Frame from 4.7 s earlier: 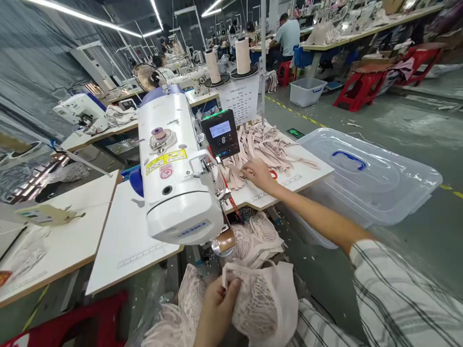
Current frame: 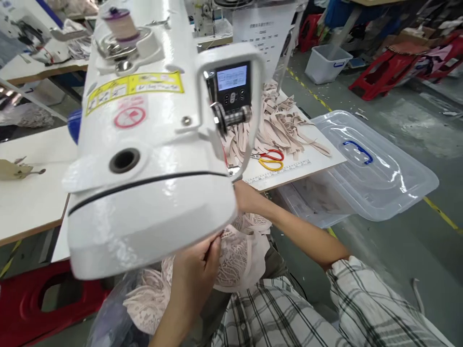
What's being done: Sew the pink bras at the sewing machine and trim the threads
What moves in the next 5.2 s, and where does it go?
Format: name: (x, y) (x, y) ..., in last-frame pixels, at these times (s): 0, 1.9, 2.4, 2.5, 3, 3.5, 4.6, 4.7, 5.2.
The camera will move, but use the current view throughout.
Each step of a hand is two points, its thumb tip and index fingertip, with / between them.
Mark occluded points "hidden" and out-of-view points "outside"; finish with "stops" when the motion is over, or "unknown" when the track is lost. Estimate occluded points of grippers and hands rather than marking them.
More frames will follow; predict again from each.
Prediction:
pink lace bra: (235, 258) (242, 245) (250, 244) (252, 243) (246, 243) (234, 247) (248, 262) (254, 272) (226, 294)
pink bra strap: hidden hidden hidden hidden hidden hidden (222, 238) (228, 247) (125, 273)
left hand: (216, 239)/(224, 231) (238, 244)/(226, 224) (236, 241)/(229, 221) (236, 241)/(229, 221) (228, 243)/(218, 226) (205, 238)/(200, 232) (204, 256)/(202, 249) (211, 264)/(213, 258) (82, 263)/(93, 288)

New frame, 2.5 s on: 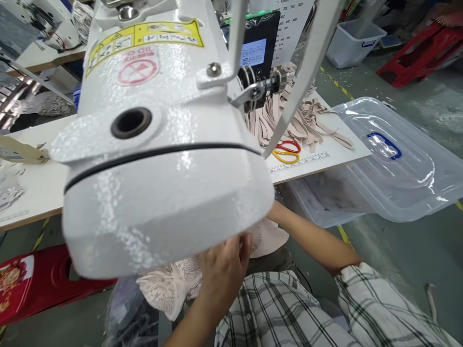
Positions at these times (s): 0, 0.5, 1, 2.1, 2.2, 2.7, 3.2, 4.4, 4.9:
pink lace bra: (263, 237) (257, 237) (244, 240) (259, 255) (265, 266) (236, 286) (235, 258) (231, 250) (203, 255)
pink bra strap: hidden hidden hidden (232, 230) (238, 240) (138, 259) (90, 274) hidden (223, 274)
left hand: (247, 234)/(240, 213) (238, 235)/(229, 217) (215, 229)/(210, 222) (214, 247)/(212, 240) (221, 255)/(223, 249) (96, 246)/(107, 271) (34, 277)/(33, 277) (252, 275)/(252, 272) (203, 254)/(213, 242)

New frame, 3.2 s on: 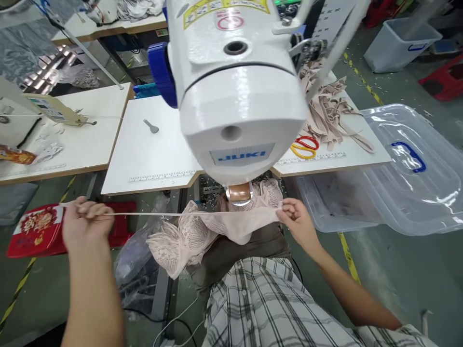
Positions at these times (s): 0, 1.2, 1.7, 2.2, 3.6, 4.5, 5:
pink lace bra: (242, 225) (239, 220) (213, 220) (226, 224) (231, 220) (234, 218) (237, 219)
pink bra strap: (123, 214) hidden (228, 239) (236, 250) hidden hidden hidden
left hand: (84, 205)/(88, 202) (255, 242)/(254, 243) (215, 217)/(222, 213) (238, 235)/(235, 233) (240, 230)/(238, 240) (241, 226)/(242, 229) (243, 227)/(241, 235)
right hand: (277, 211)/(278, 208) (242, 198)/(239, 199) (231, 222)/(229, 221) (250, 226)/(251, 227) (246, 230)/(246, 233) (254, 226)/(255, 222) (251, 227)/(249, 222)

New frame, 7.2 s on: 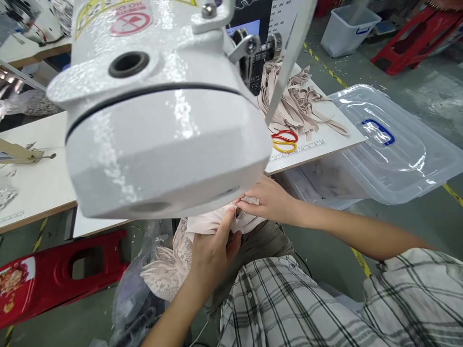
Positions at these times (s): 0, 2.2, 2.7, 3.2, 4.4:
pink lace bra: (221, 220) (242, 219) (224, 220) (242, 234) (230, 238)
left hand: (233, 227)/(235, 204) (232, 221)/(227, 199) (232, 222)/(220, 201) (271, 256)/(249, 232) (231, 237)/(236, 252)

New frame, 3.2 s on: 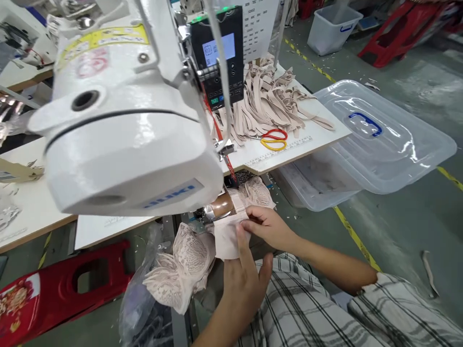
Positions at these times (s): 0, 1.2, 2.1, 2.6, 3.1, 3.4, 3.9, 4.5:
pink lace bra: (231, 232) (222, 237) (231, 229) (225, 232) (222, 238) (218, 238) (218, 237) (224, 236)
red and yellow scissors: (272, 140) (272, 140) (269, 152) (255, 242) (259, 244) (248, 246) (240, 245) hidden
left hand: (262, 252)/(236, 229) (222, 237)/(229, 250) (222, 231)/(227, 241) (218, 229)/(222, 242) (213, 236)/(220, 244) (210, 233)/(215, 246) (210, 233)/(215, 244) (213, 231)/(221, 242)
right hand: (238, 221)/(244, 226) (228, 238)/(224, 229) (268, 152)/(269, 148) (262, 247)/(253, 235) (267, 249)/(256, 239) (258, 253)/(246, 238) (246, 245)/(237, 236) (254, 179)/(252, 174)

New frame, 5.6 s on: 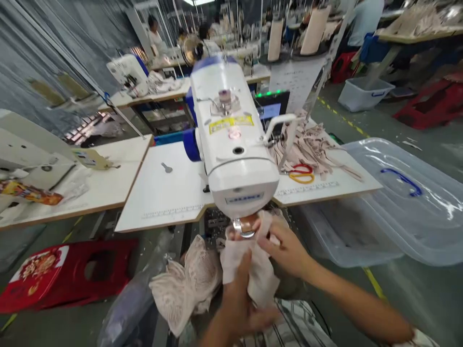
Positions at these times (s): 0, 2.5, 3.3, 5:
pink lace bra: (250, 265) (239, 241) (240, 237) (253, 271)
left hand: (274, 300)/(249, 247) (241, 250)/(241, 227) (245, 249)/(244, 226) (249, 283)/(248, 277)
right hand: (256, 241)/(254, 242) (250, 199)/(248, 197) (261, 209)/(258, 210) (267, 279)/(261, 284)

